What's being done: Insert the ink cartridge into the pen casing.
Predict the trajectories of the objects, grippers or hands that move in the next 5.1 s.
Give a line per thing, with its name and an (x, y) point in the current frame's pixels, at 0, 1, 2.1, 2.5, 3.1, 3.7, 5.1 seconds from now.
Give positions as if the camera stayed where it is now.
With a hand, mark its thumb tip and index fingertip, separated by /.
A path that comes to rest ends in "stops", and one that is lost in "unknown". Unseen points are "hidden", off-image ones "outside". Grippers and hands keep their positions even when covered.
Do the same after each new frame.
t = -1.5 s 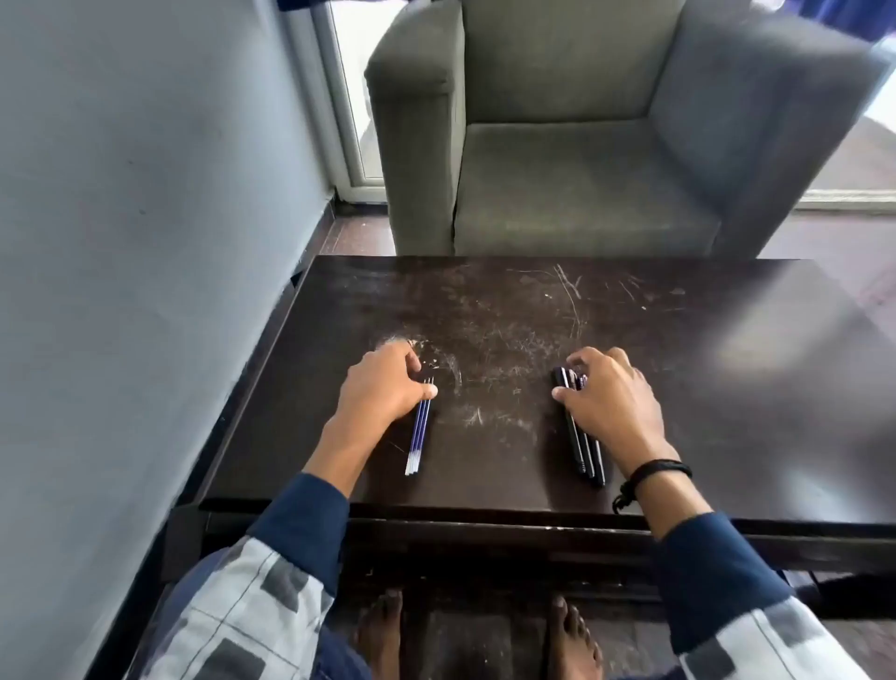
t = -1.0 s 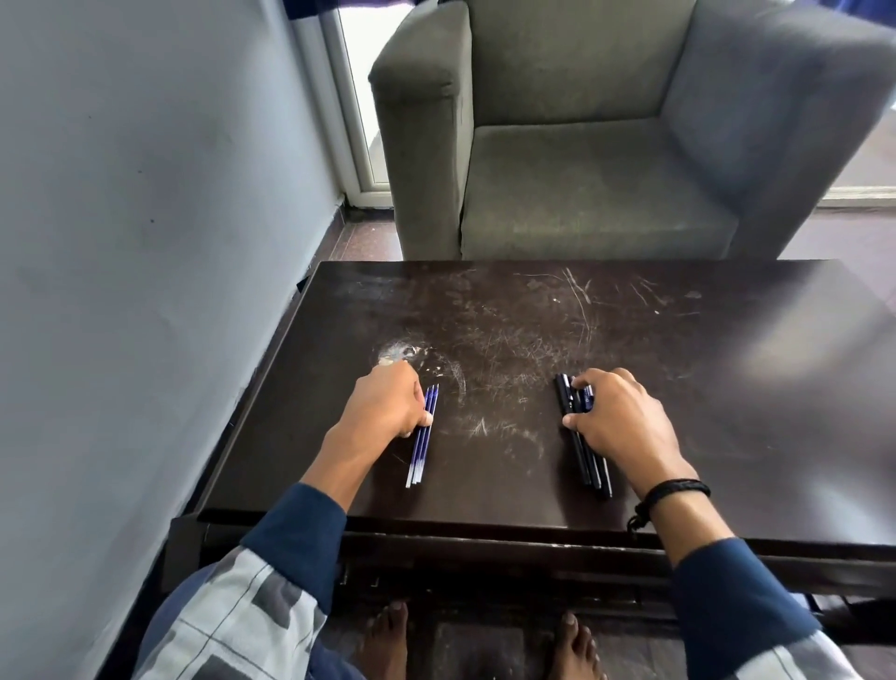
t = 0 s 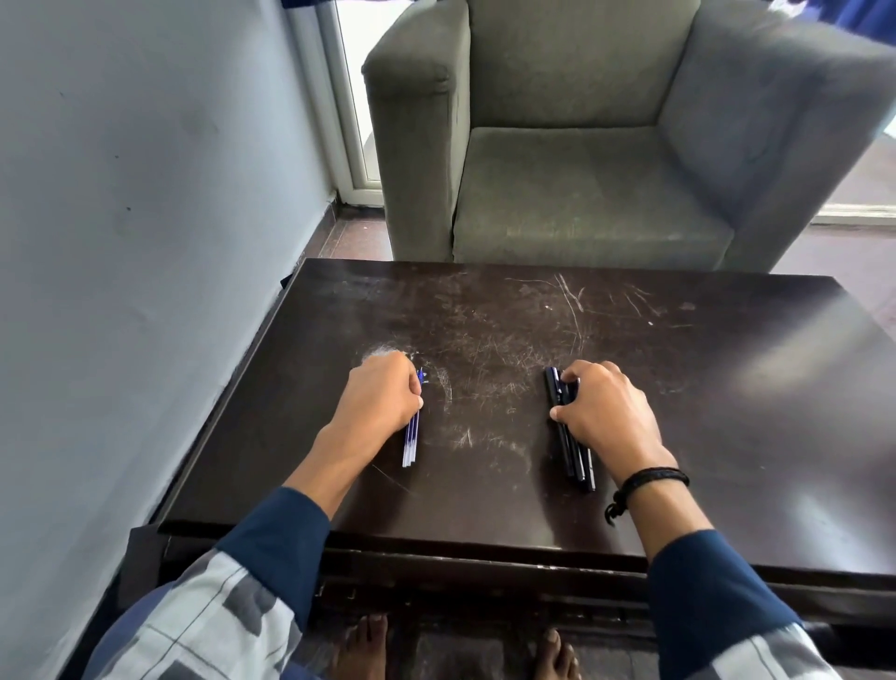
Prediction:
black pen barrel: (564, 439) (564, 439) (547, 448) (522, 412) (508, 419) (494, 406) (471, 397)
black pen cap: (553, 383) (553, 383) (527, 382) (502, 351) (476, 350) (456, 357) (453, 440)
black and blue pen grip tip: hidden hidden hidden hidden hidden (473, 370) (524, 350)
blue ink cartridge: (417, 416) (414, 409) (391, 432) stops
blue ink cartridge: (412, 423) (405, 422) (387, 437) stops
blue ink cartridge: (407, 430) (400, 428) (379, 441) stops
black capped pen: (585, 442) (595, 456) hidden hidden (586, 481) stops
left hand: (413, 399)/(420, 398) (412, 395)/(416, 385) (437, 379)/(424, 372) (448, 350)/(448, 353) (469, 343)/(477, 348) (460, 346)/(475, 351) (498, 383)/(494, 391)
right hand: (559, 408)/(565, 377) (577, 407)/(580, 403) (551, 412)/(539, 399) (511, 374)/(504, 360) (488, 365)/(469, 362) (476, 373)/(465, 371) (526, 333)/(522, 343)

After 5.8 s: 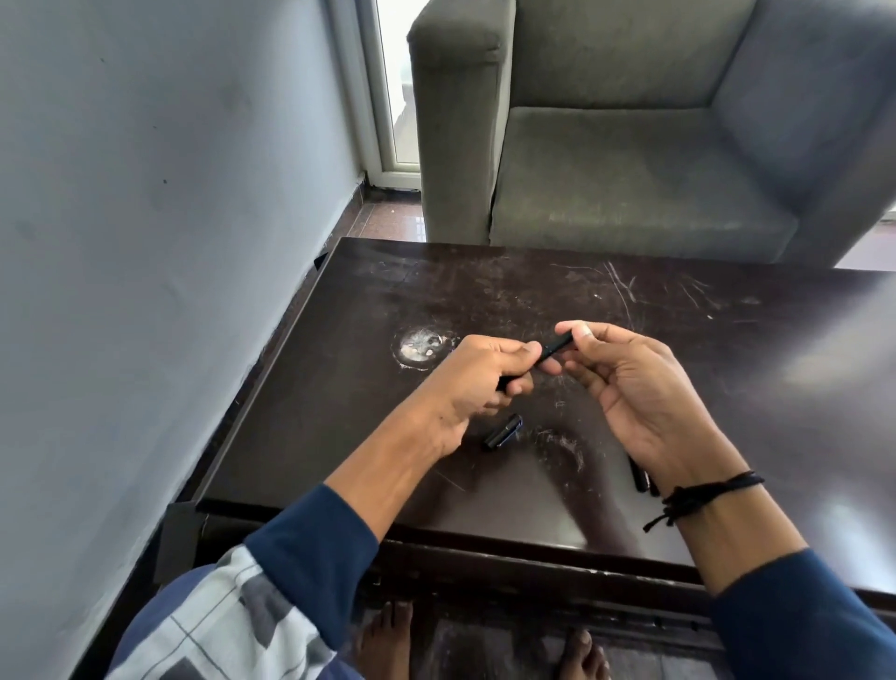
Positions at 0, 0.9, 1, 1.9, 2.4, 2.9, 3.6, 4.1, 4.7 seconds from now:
black and blue pen grip tip: (563, 341) (566, 345) (565, 346) (564, 346) (562, 351) (561, 359) stops
left hand: (535, 344)/(556, 374) (542, 349)/(551, 370) (543, 352)/(550, 368) (542, 357)/(546, 366) (541, 360)/(546, 366) (541, 364)/(544, 367) (542, 373)/(544, 374) (539, 376)/(541, 377) (534, 372)/(537, 371)
right hand: (571, 333)/(555, 331) (566, 331)/(567, 333) (563, 334)/(569, 339) (568, 335)/(570, 336) (564, 335)/(565, 345) (558, 340)/(563, 358) (553, 353)/(560, 368) (550, 361)/(555, 371) (554, 347)/(556, 356)

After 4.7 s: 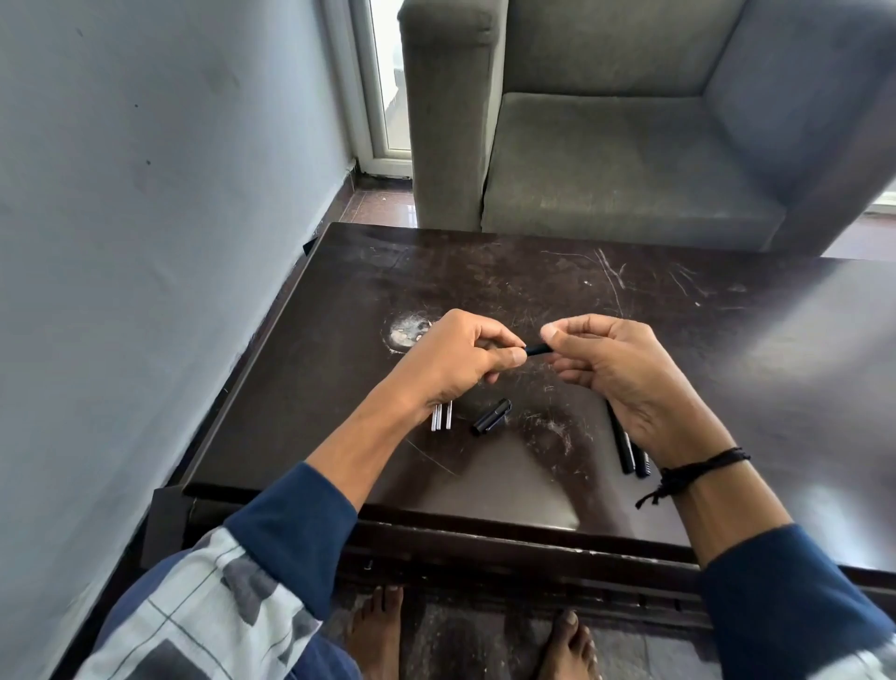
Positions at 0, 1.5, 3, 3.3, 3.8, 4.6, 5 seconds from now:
right hand: (543, 330)/(545, 339) (538, 343)/(541, 346) (529, 348)/(535, 352) (536, 339)/(544, 350) (533, 346)/(540, 340) (534, 332)/(539, 341) (533, 335)/(538, 350)

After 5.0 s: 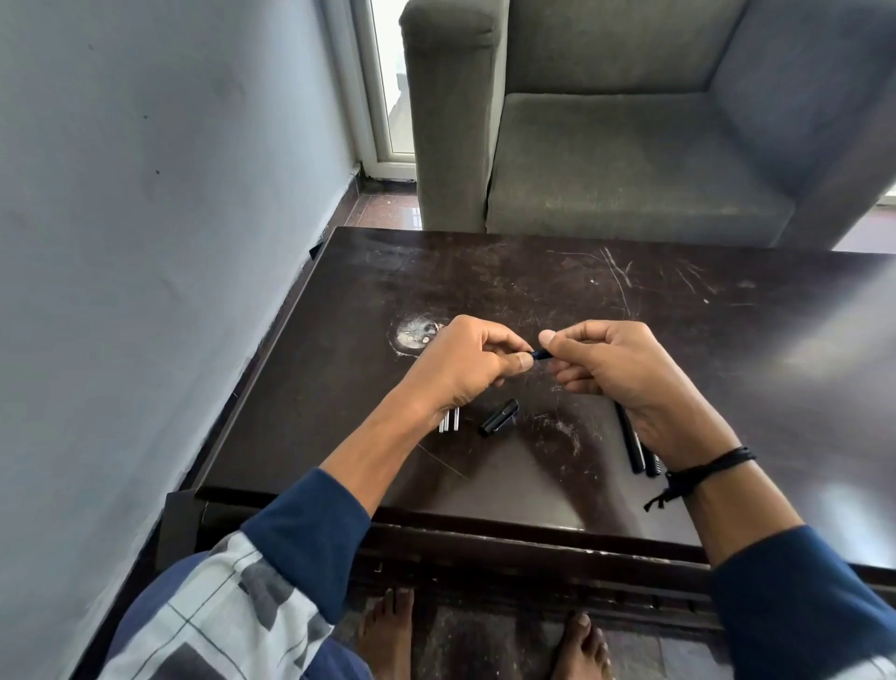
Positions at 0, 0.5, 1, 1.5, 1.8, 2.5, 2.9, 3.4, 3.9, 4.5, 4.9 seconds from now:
black pen barrel: (498, 363) (502, 367) (506, 369) (503, 367) (504, 368) (494, 352) (485, 355) (472, 338) (473, 346) (488, 362) (492, 364)
black and blue pen grip tip: (552, 352) (567, 356) (575, 363) (573, 362) (573, 364) (643, 324) (651, 319) (588, 404) (538, 447) (598, 456) (598, 456)
used dark ink cartridge: hidden hidden hidden hidden hidden (572, 331) (570, 332) (551, 302) (554, 313) (573, 331) (581, 326)
left hand: (528, 359)/(532, 357) (537, 363)/(542, 360) (538, 369)/(544, 365) (534, 366)/(539, 363) (533, 366)/(538, 365) (520, 347)/(530, 351) (510, 350)/(519, 354) (493, 329)/(507, 333) (493, 334)/(506, 339) (513, 351)/(522, 357) (521, 354)/(528, 359)
right hand: (540, 335)/(545, 350) (549, 347)/(551, 356) (549, 350)/(552, 361) (552, 362)/(557, 354) (553, 355)/(557, 357) (636, 305)/(645, 286) (646, 300)/(666, 286) (564, 389)/(578, 362) (526, 415)/(541, 402) (570, 323)/(566, 329) (559, 329)/(561, 332)

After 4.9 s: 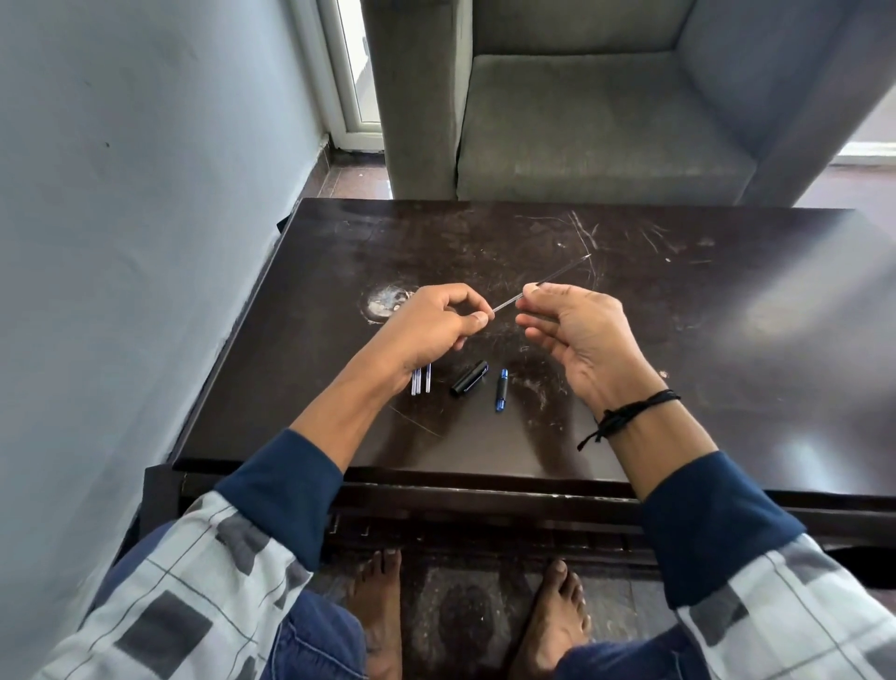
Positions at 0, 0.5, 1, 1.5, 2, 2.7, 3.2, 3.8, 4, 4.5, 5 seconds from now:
black pen barrel: (459, 327) (457, 321) (453, 317) (407, 284) (384, 276) (391, 282) (404, 297) (409, 306) (407, 310) stops
used dark ink cartridge: (539, 283) (655, 324) (644, 367) stops
blue ink cartridge: (428, 376) (428, 376) (428, 376) (428, 376) (428, 376) (406, 349) (458, 272) (452, 282) (447, 290) (452, 296) (451, 302)
left hand: (486, 316)/(493, 320) (484, 310)/(493, 313) (480, 308)/(486, 313) (427, 272)/(433, 278) (405, 264)/(412, 271) (415, 266)/(422, 275) (428, 299)/(436, 293) (440, 308)/(449, 299) (429, 314)/(439, 310) stops
right hand: (522, 289)/(523, 292) (649, 335)/(657, 345) (631, 374)/(653, 369) (490, 333)/(474, 336) (442, 365)/(424, 368) (441, 364)/(424, 367) (477, 285)/(471, 282) (461, 300)/(459, 293) (450, 314)/(459, 299) (476, 303)/(469, 301) (473, 305)/(470, 301)

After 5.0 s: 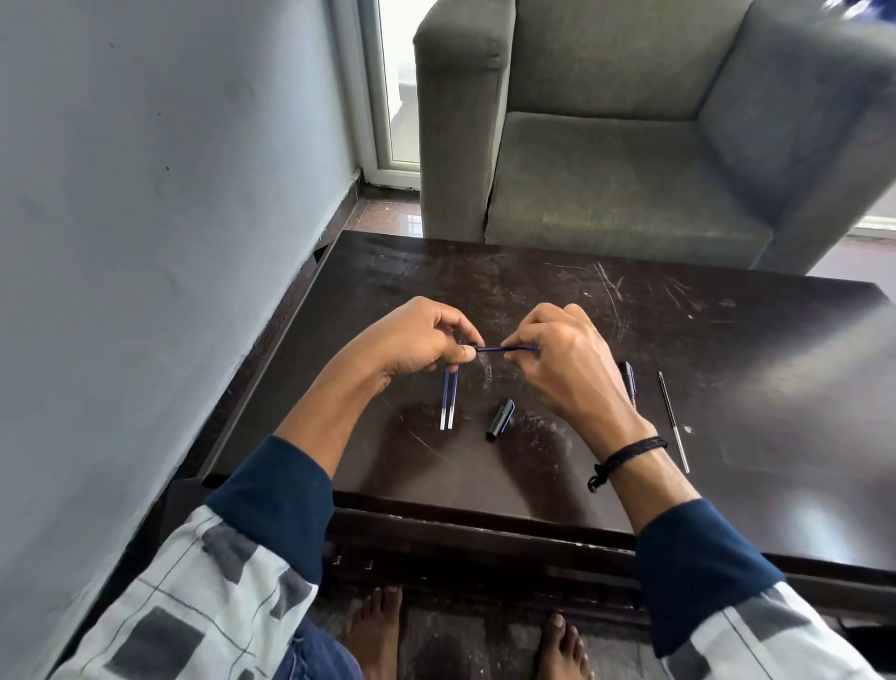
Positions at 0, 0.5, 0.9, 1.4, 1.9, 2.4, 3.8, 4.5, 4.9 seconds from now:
black pen barrel: (442, 349) (446, 352) (457, 360) (456, 352) (467, 363) (465, 364) (472, 356) stops
black and blue pen grip tip: (600, 444) (600, 444) (600, 444) (600, 444) (600, 444) (606, 441) (559, 344) (545, 343) (544, 350)
blue ink cartridge: (510, 349) (505, 351) (502, 356) (491, 350) (505, 363) (502, 362) (512, 353) stops
left hand: (469, 355)/(477, 351) (470, 356)/(480, 355) (488, 364)/(492, 363) (488, 345)/(489, 352) (500, 358)/(499, 367) (498, 358)/(497, 367) (505, 355)/(506, 362) (509, 350)/(505, 356) (505, 353)/(501, 356)
right hand: (508, 348)/(504, 343) (524, 351)/(519, 348) (524, 350)/(516, 353) (566, 366)/(563, 356) (587, 415)/(592, 401) (594, 419)/(591, 402) (567, 330)/(568, 326) (555, 336)/(555, 333) (556, 352)/(551, 341)

